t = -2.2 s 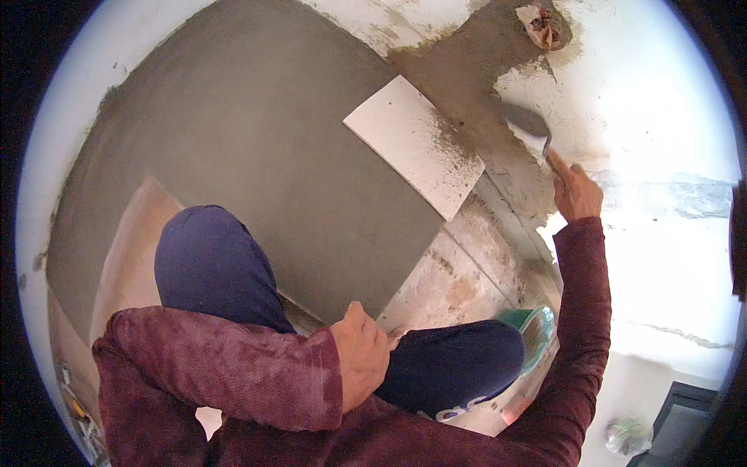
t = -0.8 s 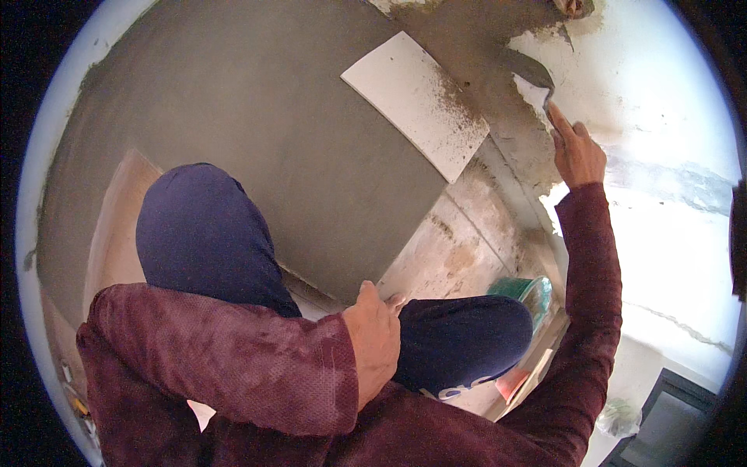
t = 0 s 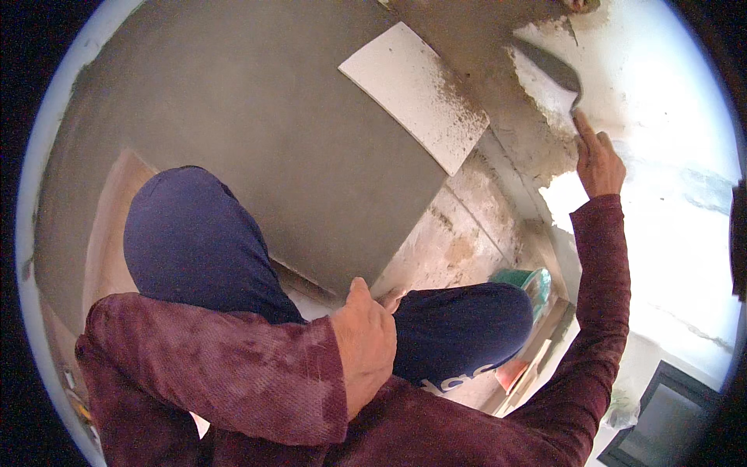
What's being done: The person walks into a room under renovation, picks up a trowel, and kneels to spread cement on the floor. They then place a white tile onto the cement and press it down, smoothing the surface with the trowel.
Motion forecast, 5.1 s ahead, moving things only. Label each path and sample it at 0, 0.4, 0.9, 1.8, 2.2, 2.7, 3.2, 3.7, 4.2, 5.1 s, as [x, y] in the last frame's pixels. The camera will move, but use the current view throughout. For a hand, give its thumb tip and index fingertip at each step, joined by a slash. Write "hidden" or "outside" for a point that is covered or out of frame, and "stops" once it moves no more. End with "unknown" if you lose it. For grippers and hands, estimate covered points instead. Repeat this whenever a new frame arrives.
steel trowel with wooden handle: [557, 70] [562, 123] [566, 115] [565, 97] [568, 130] [559, 127] [567, 141] [575, 146] [552, 194] [474, 123]
left hand: [371, 343]/[372, 325] [370, 346]/[377, 322] [367, 357]/[377, 322] [365, 362]/[380, 328] [357, 371]/[383, 323] [354, 372]/[381, 321] [346, 367]/[377, 314] [352, 357]/[384, 304] [340, 125]/[330, 108] [336, 43]/[318, 32]
right hand: [582, 147]/[571, 120] [601, 165]/[591, 142] [604, 159]/[593, 134] [604, 158]/[593, 134] [605, 173]/[592, 151] [601, 160]/[585, 137] [608, 175]/[593, 151] [608, 174]/[598, 150] [521, 239]/[526, 239] [432, 164]/[447, 156]

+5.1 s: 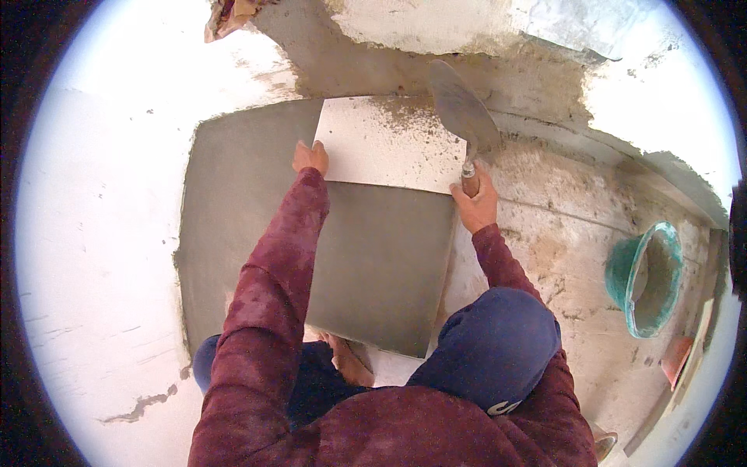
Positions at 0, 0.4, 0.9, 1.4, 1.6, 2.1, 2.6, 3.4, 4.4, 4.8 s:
steel trowel with wooden handle: [466, 114] [551, 192] [507, 159] [440, 122] [472, 93] [484, 105] [464, 113] outside [386, 63] outside
white rectangular tile: [391, 142] [418, 172] [535, 254] [362, 156] [354, 148] [355, 142] [354, 135] [338, 141] [322, 145] [322, 145]
left hand: [318, 143]/[303, 143] [341, 165]/[326, 158] [515, 223]/[501, 208] [285, 151]/[291, 149] [280, 145]/[284, 142] [287, 139]/[291, 135] [290, 134]/[290, 134] [343, 177]/[343, 153] [308, 140]/[306, 121] outside
right hand: [453, 187]/[470, 165] [493, 247]/[509, 222] [543, 324]/[560, 306] [479, 232]/[478, 182] [496, 216]/[512, 203] [502, 220]/[525, 223] [492, 213]/[510, 207] [400, 61]/[399, 24] [450, 112]/[433, 72] [566, 154]/[588, 95]

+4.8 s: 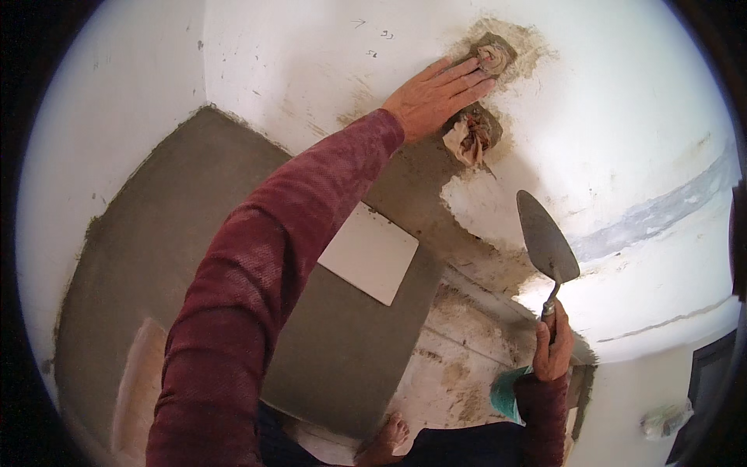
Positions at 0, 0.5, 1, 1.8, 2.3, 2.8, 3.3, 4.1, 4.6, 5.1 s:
steel trowel with wooden handle: [549, 245] [546, 254] [531, 254] [535, 146] [523, 149] [530, 137] [572, 115] [557, 132] [575, 36] [509, 2]
left hand: [452, 97]/[486, 83] [420, 122]/[465, 109] [438, 124]/[496, 115] [366, 205]/[379, 184] [361, 196]/[370, 173] [343, 130]/[338, 118] [357, 151]/[354, 139] [359, 145]/[357, 132] [369, 142]/[367, 131] [369, 147]/[371, 135]
right hand: [543, 323]/[555, 300] [543, 326]/[551, 306] [534, 325]/[543, 304] [553, 218]/[556, 198] [526, 224]/[530, 204] [544, 213]/[550, 190] [577, 201]/[584, 177] [592, 199]/[594, 173] [640, 110]/[633, 85] [609, 34]/[587, 12]

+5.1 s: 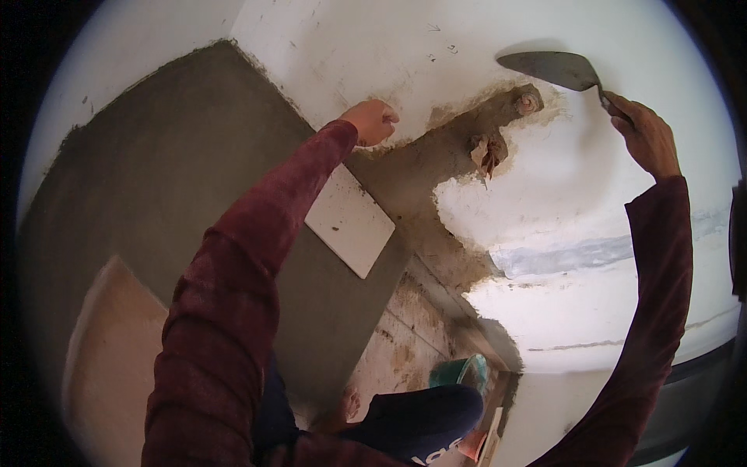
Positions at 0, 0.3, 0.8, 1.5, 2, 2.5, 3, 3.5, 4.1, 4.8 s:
steel trowel with wooden handle: [557, 69] [538, 78] [548, 153] [537, 145] [565, 140] [458, 218] [471, 204] [485, 205] [478, 189] [469, 183]
left hand: [391, 132]/[392, 122] [383, 141]/[385, 131] [369, 134]/[370, 123] [384, 144]/[386, 135] [373, 135]/[378, 125] [342, 143]/[342, 130] [350, 159]/[344, 152] [347, 157]/[342, 158] [348, 147]/[337, 148] [351, 153]/[345, 156]
right hand: [617, 121]/[609, 100] [607, 104]/[591, 82] [562, 217]/[567, 197] [557, 204]/[559, 181] [575, 212]/[581, 202] [472, 256]/[478, 253] [461, 252]/[468, 251] [455, 250]/[459, 252] [490, 236]/[493, 239] [483, 228]/[485, 233]

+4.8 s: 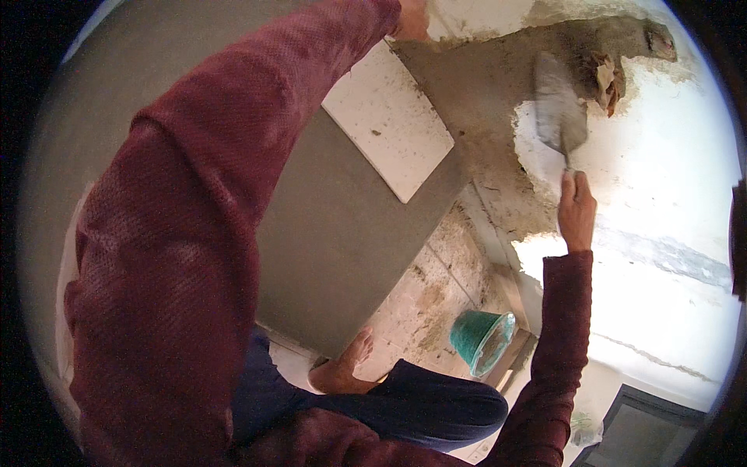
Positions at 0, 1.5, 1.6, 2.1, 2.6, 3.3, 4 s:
steel trowel with wooden handle: [560, 113] [523, 95] [516, 89] [513, 75] [491, 83] [463, 90] [456, 31]
left hand: [409, 44]/[401, 47] [385, 35]/[383, 27] [381, 32]/[378, 26] [376, 16]/[376, 17] [368, 21]/[364, 19] [367, 15]/[362, 15] [361, 16]/[359, 16]
right hand: [568, 175]/[567, 182] [517, 146]/[531, 142] [514, 150]/[530, 145] [502, 141]/[517, 136] [499, 142]/[511, 129] [487, 139]/[496, 130] [486, 98]/[489, 90]

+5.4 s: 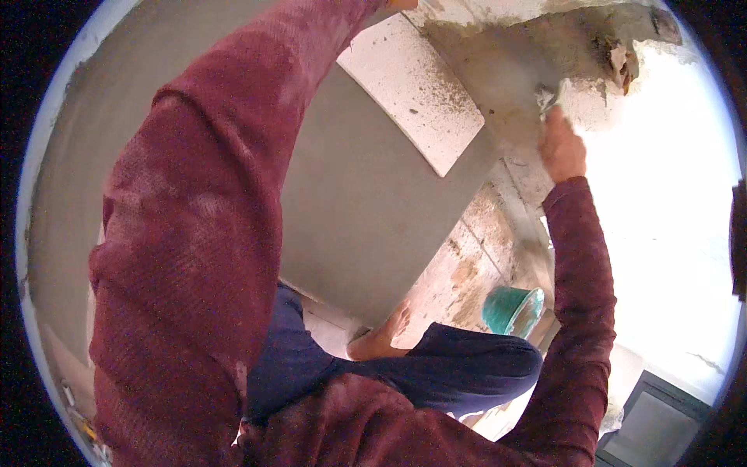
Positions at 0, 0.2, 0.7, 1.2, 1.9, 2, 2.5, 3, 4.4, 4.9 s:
steel trowel with wooden handle: [519, 77] [508, 84] [511, 85] [566, 73] [525, 81] [521, 87] [567, 76] [571, 72] [554, 82] [503, 81]
left hand: [396, 3]/[389, 2] [400, 1]/[393, 1] [411, 4]/outside [427, 11]/outside [464, 23]/outside [469, 23]/outside outside outside [409, 6]/outside [417, 8]/outside
right hand: [556, 127]/[563, 106] [537, 143]/[541, 120] [525, 135]/[535, 125] [550, 122]/[562, 119] [527, 132]/[537, 128] [522, 139]/[532, 134] [544, 118]/[554, 122] [548, 118]/[554, 114] [534, 126]/[539, 123] [510, 122]/[518, 120]

